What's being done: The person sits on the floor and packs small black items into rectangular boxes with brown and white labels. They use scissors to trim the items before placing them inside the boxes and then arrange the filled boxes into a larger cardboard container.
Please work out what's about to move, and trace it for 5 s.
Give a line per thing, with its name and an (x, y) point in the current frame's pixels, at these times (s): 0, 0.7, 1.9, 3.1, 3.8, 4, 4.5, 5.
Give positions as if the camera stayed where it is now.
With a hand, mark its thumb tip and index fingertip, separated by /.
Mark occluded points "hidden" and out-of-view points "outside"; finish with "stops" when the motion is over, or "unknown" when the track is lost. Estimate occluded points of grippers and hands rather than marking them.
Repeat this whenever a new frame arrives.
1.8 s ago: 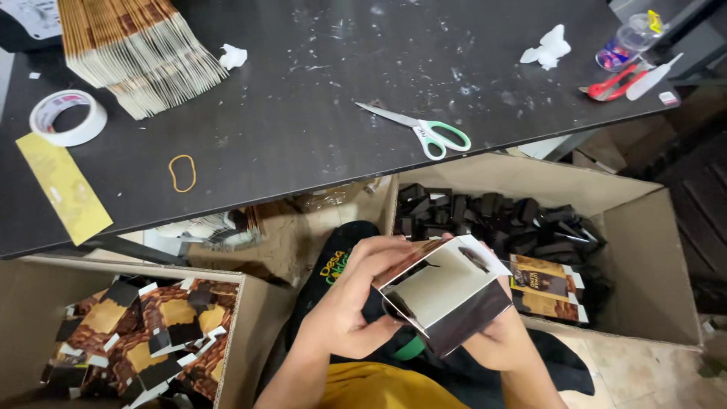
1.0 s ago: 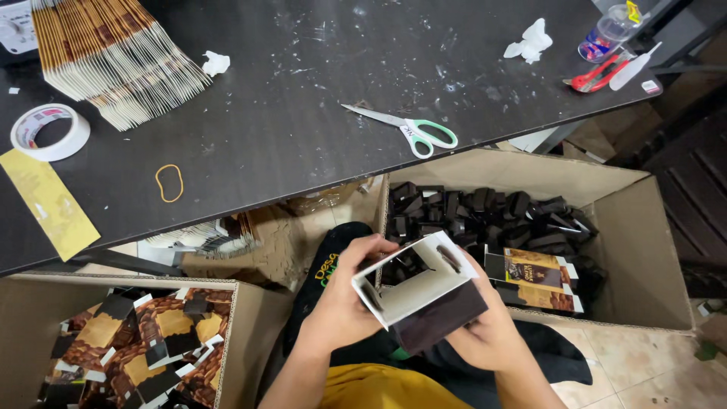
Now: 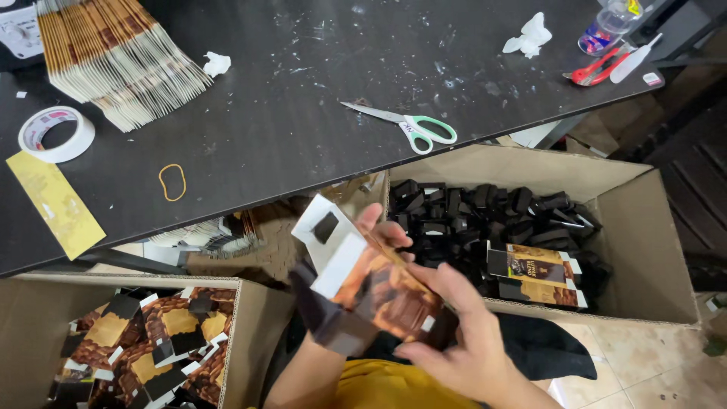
brown and gold printed box with black handle: (375, 284) (435, 235) (47, 342) hidden hidden hidden hidden hidden
brown and gold printed box: (532, 264) (532, 264) (532, 264) (469, 221) (442, 240) (449, 223) (424, 223) (421, 260)
left hand: (310, 263)/(373, 209) (404, 271)/(402, 215) (42, 357)/(14, 380) (394, 232)/(386, 208) (433, 240)/(421, 219) (423, 242)/(416, 228) (414, 226)/(414, 219) (464, 241)/(466, 226)
right hand: (405, 351)/(446, 264) (458, 257)/(445, 250) (416, 261)/(402, 256) (493, 247)/(511, 225) (449, 280)/(439, 249) (508, 217)/(506, 216) (532, 222)/(531, 220) (502, 255)/(504, 263)

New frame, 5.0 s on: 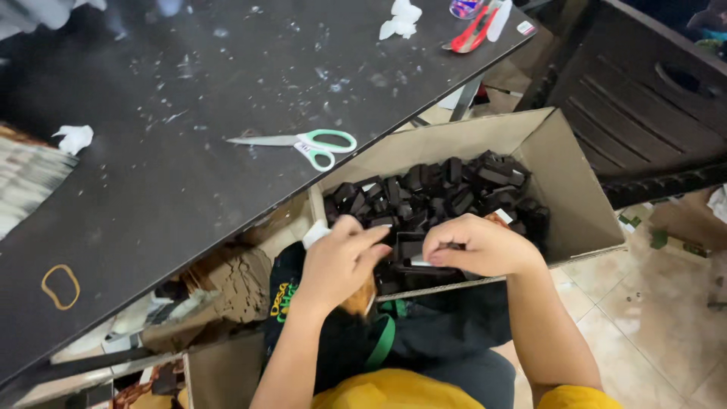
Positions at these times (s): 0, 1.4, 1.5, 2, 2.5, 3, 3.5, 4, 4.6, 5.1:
brown and gold printed box: (350, 284) (348, 335) (341, 334) (335, 334) (335, 339) (345, 348) (348, 352) (354, 345) (265, 370) (234, 367)
black folded handle piece: (416, 253) (408, 264) (399, 259) (377, 248) (381, 244) (402, 259) (414, 260) (367, 284) (294, 297) (276, 304)
scissors with white and green handles: (299, 141) (299, 141) (299, 141) (299, 141) (299, 141) (299, 141) (299, 141) (299, 141) (333, 154) (340, 243)
left hand: (388, 250)/(388, 232) (411, 274)/(392, 282) (397, 268)/(378, 278) (367, 255)/(357, 267) (377, 248)/(359, 264) (394, 260)/(379, 278) (397, 256)/(378, 287) (362, 257)/(363, 256) (281, 259)/(283, 277) (258, 271)/(265, 275)
right hand: (425, 255)/(429, 262) (452, 244)/(425, 225) (429, 268)/(429, 261) (459, 216)/(464, 204) (396, 252)/(391, 237) (413, 225)/(409, 226) (421, 224)/(409, 226) (359, 245)/(352, 240) (353, 171)/(343, 153) (364, 289)/(347, 244)

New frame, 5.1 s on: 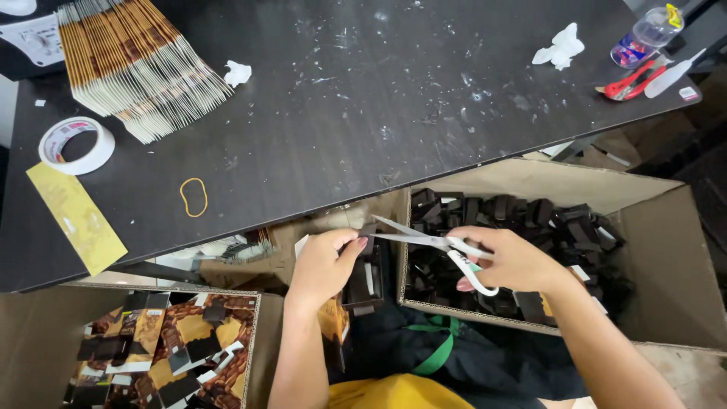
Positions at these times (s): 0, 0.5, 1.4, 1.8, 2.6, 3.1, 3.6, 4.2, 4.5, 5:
brown and gold printed box: (332, 320) (329, 319) (349, 321) (374, 307) (370, 343) (312, 321) (310, 325) (308, 334) (330, 320) (365, 306)
black folded handle piece: (366, 278) (363, 279) (376, 273) (381, 262) (384, 256) (316, 259) (327, 268) (323, 272) (335, 273) (406, 269)
scissors with white and green handles: (441, 243) (430, 241) (391, 228) (387, 228) (413, 218) (384, 255) (375, 250) (403, 144) (411, 130) (411, 130)
left hand: (360, 243)/(362, 249) (356, 245)/(361, 251) (364, 241)/(366, 246) (376, 237)/(368, 254) (389, 260)/(394, 258) (297, 244)/(306, 250) (316, 248)/(323, 243) (309, 254)/(315, 250) (315, 252)/(322, 246) (349, 244)/(358, 233)
right hand: (453, 295)/(442, 246) (444, 284)/(427, 243) (383, 265)/(385, 229) (400, 258)/(400, 230) (388, 250)/(406, 222) (383, 293)/(384, 252) (375, 290)/(378, 248) (416, 187)/(422, 152) (394, 195)/(388, 193) (415, 243)/(409, 253)

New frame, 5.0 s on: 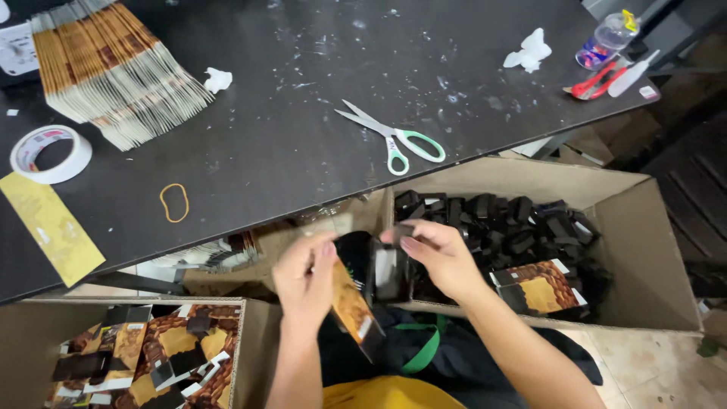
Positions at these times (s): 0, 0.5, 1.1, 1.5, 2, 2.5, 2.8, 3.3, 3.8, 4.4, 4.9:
brown and gold printed box: (351, 304) (409, 240) (450, 237) (447, 242) (456, 242) (457, 237) (461, 234) (467, 234) (461, 242) (424, 241) (408, 231)
black folded handle piece: (391, 267) (403, 321) (461, 318) (453, 307) (468, 315) (465, 317) (473, 320) hidden hidden (466, 309) (466, 284)
left hand: (333, 244)/(341, 233) (400, 248)/(400, 251) (437, 248)/(436, 250) (457, 266)/(458, 263) (442, 287)/(451, 279) (439, 269)/(454, 270) (445, 270)/(459, 271) (451, 273)/(463, 274) (463, 279)/(468, 286) (464, 276)/(388, 221) (447, 277)/(369, 212)
right hand: (398, 240)/(393, 251) (401, 300)/(400, 299) (472, 277)/(470, 282) (463, 258)/(465, 276) (463, 271)/(471, 288) (462, 273)/(464, 281) (467, 269)/(466, 283) (482, 277)/(484, 275) (472, 293)/(463, 252) (517, 319)/(496, 253) (491, 298)/(493, 303)

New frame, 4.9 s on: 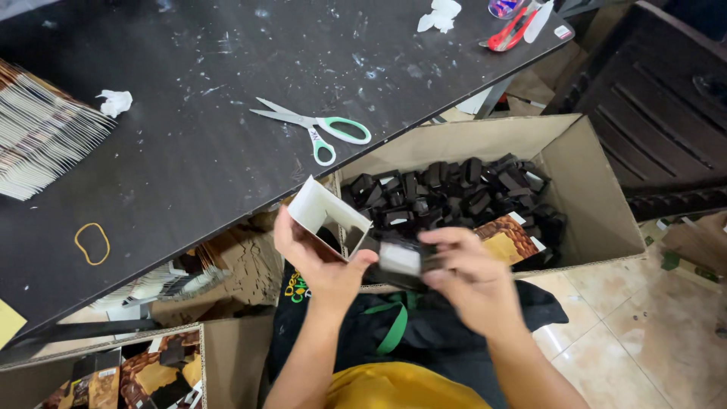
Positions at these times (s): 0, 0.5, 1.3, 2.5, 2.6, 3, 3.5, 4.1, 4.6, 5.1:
brown and gold printed box: (329, 222) (381, 261) (383, 230) (389, 214) (390, 210) (396, 220) (402, 214) (398, 207) (408, 206) (414, 211)
black folded handle piece: (400, 261) (418, 298) (390, 262) (407, 262) (407, 262) hidden hidden hidden hidden hidden
left hand: (377, 259)/(286, 211) (342, 307)/(369, 205) (395, 264)/(387, 244) (391, 249)/(390, 249) (390, 250)/(392, 248) (396, 253)/(398, 248) (392, 256)/(398, 245) (385, 257)/(401, 251) (396, 259)/(413, 257) (397, 262)/(403, 268)
right hand: (430, 269)/(431, 273) (408, 243)/(398, 230) (420, 238)/(422, 246) (415, 239)/(411, 240) (416, 237)/(411, 238) (407, 245)/(410, 243) (404, 255)/(402, 254) (410, 251)/(406, 252) (414, 258)/(412, 260) (416, 267)/(419, 257)

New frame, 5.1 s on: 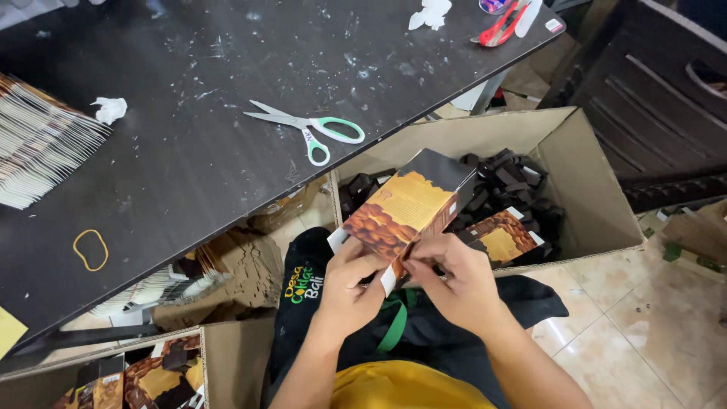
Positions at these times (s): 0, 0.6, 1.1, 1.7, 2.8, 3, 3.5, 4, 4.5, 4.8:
brown and gold printed box: (407, 209) (355, 243) (229, 311) outside outside outside outside outside outside outside
left hand: (390, 260)/(396, 266) (325, 283)/(347, 276) (183, 376)/(167, 366) outside outside outside outside outside outside outside
right hand: (410, 265)/(412, 254) (382, 258)/(361, 232) (349, 283)/(339, 257) (333, 254)/(330, 260) (380, 242)/(358, 232) (385, 244)/(362, 233) (334, 264)/(328, 260) (303, 291)/(303, 292) (308, 290)/(307, 290) (309, 290)/(309, 290)

